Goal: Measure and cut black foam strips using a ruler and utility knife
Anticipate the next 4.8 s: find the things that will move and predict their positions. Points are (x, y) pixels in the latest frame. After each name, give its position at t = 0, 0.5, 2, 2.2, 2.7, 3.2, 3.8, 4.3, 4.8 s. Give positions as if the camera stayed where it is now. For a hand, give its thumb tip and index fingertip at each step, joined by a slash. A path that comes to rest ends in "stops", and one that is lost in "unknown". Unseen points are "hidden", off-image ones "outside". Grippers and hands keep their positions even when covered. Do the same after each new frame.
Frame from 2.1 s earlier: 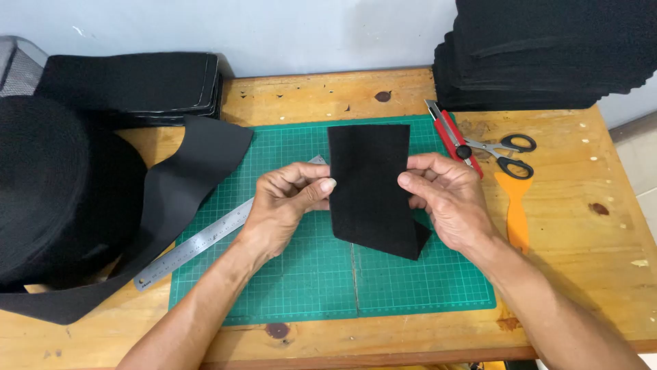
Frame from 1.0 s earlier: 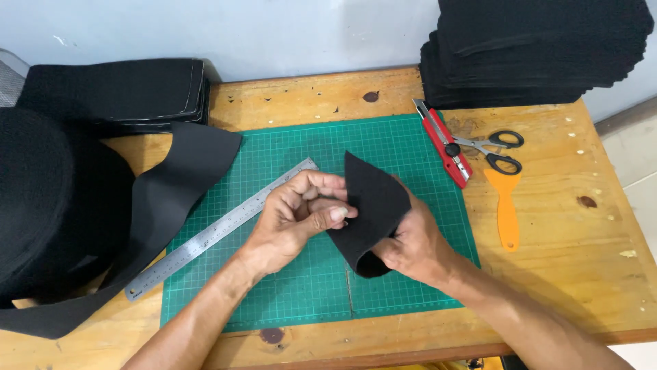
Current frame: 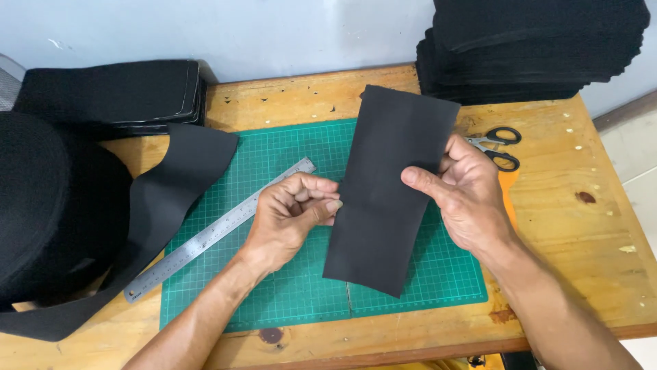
black rectangular foam strip: (386, 189) (474, 199) (396, 195) (392, 197) (381, 211) (369, 207) (368, 205) (370, 200) (371, 201)
left hand: (336, 205)/(336, 191) (337, 201)/(338, 182) (319, 192)/(315, 172) (331, 197)/(326, 179) (335, 206)/(343, 176) (329, 197)/(338, 176) (326, 185)/(328, 208) (308, 185)/(304, 164) (289, 192)/(276, 165)
right hand: (407, 175)/(414, 138) (430, 157)/(394, 148) (429, 156)/(424, 149) (420, 165)/(416, 151) (405, 175)/(397, 191) (401, 179)/(401, 157) (403, 172)/(410, 167) (413, 168)/(412, 160) (418, 166)/(421, 156)

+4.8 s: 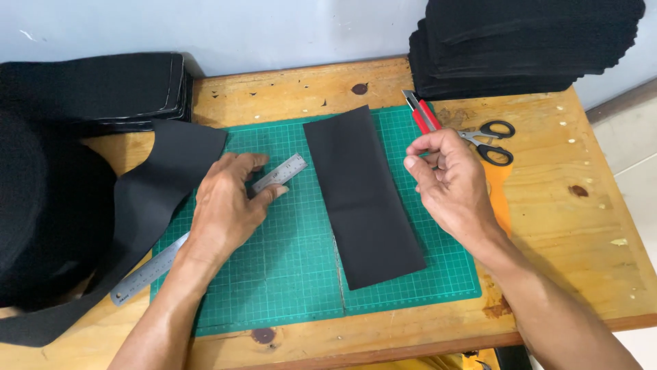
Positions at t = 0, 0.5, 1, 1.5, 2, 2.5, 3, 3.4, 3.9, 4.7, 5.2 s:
black rectangular foam strip: (362, 198) (363, 198) (363, 198) (362, 197) (367, 187) (375, 175) (377, 176) (379, 174) (376, 179) stops
right hand: (410, 163)/(412, 152) (408, 162)/(412, 151) (398, 176)/(405, 157) (393, 184)/(401, 164) (400, 178)/(406, 162) (410, 169)/(414, 151) (408, 168)/(413, 149) (411, 164)/(409, 150) (427, 157)/(416, 146) (412, 169)/(404, 160) (409, 183)/(408, 159)

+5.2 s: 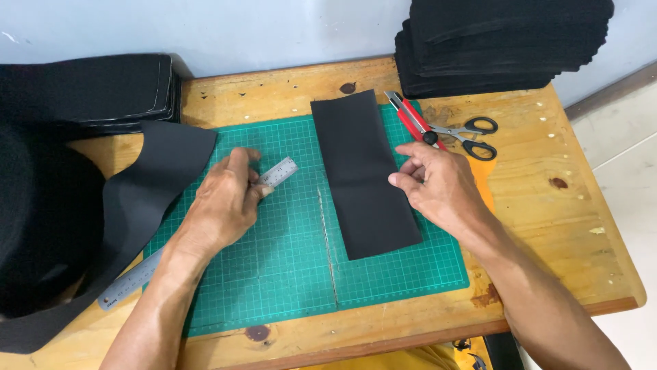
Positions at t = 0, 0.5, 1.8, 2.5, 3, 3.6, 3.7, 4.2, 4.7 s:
black rectangular foam strip: (364, 177) (357, 179) (356, 179) (356, 180) (355, 200) (353, 209) stops
left hand: (265, 188)/(258, 158) (264, 196)/(267, 188) (265, 184)/(270, 161) (264, 184)/(269, 163) (286, 181)/(291, 158) (334, 238)/(315, 147) stops
right hand: (398, 178)/(396, 155) (385, 192)/(380, 161) (355, 199)/(331, 119) (388, 209)/(362, 110) (393, 226)/(359, 133) (389, 235)/(362, 133) (390, 235)/(362, 131) stops

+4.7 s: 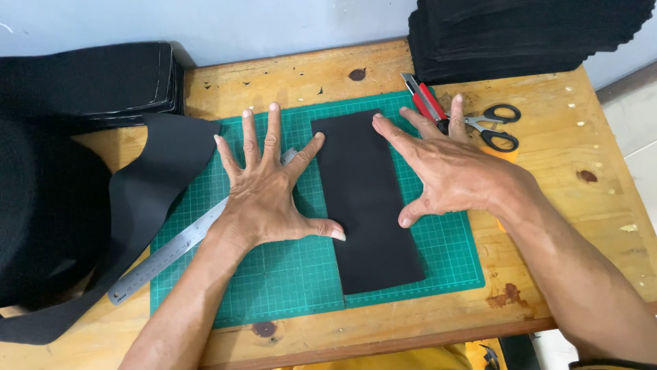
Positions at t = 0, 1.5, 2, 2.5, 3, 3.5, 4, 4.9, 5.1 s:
black rectangular foam strip: (364, 202) (364, 199) (358, 200) (362, 186) (355, 179) (365, 159) (359, 155) stops
steel ruler: (205, 224) (208, 230) (211, 232) (210, 234) (278, 255) (279, 243) (286, 247) (291, 247) (292, 248)
left hand: (344, 237)/(322, 134) (275, 193)/(266, 172) (270, 198)/(266, 174) (266, 204)/(266, 178) (345, 237)/(352, 237) (346, 226)/(349, 226) (331, 244)/(347, 236) (316, 252)/(332, 236) (317, 251)/(336, 236)
right hand: (403, 230)/(378, 116) (380, 211)/(388, 148) (386, 209)/(380, 161) (389, 193)/(384, 162) (389, 193)/(382, 189) (398, 172)/(389, 165) (401, 190)/(394, 166) (410, 208)/(395, 191) (407, 214)/(392, 196)

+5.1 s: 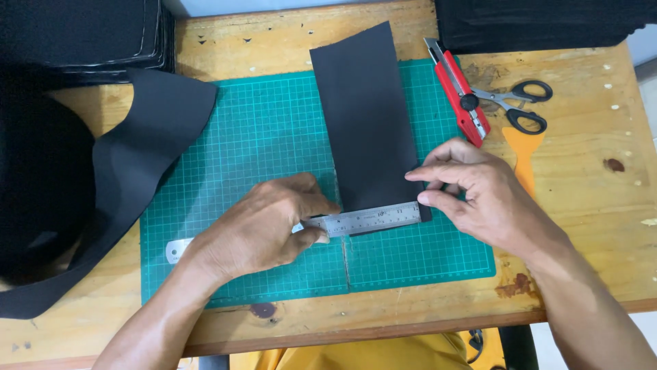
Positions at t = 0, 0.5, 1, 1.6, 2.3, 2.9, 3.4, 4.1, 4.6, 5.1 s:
right hand: (419, 200)/(404, 179) (417, 213)/(404, 195) (413, 209)/(407, 197) (412, 212)/(409, 204) stops

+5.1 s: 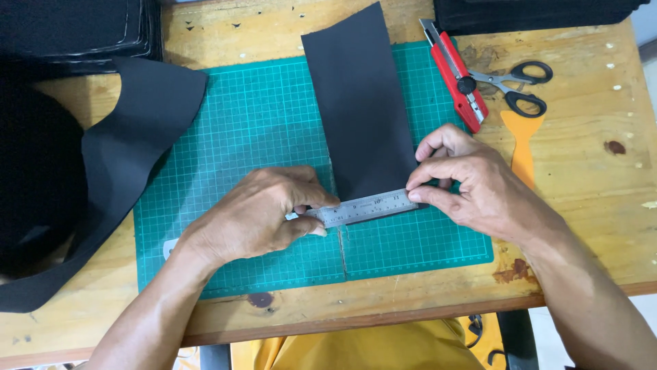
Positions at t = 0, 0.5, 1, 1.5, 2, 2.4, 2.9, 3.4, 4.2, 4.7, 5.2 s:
left hand: (321, 230)/(340, 204) (322, 233)/(339, 205) (322, 233)/(339, 205) (321, 231)/(339, 207) (320, 229)/(340, 205) (322, 231)/(340, 206) (322, 230)/(339, 205) (321, 230)/(339, 206) (323, 229)/(341, 205) (323, 232)/(339, 206) (347, 223)/(364, 203)

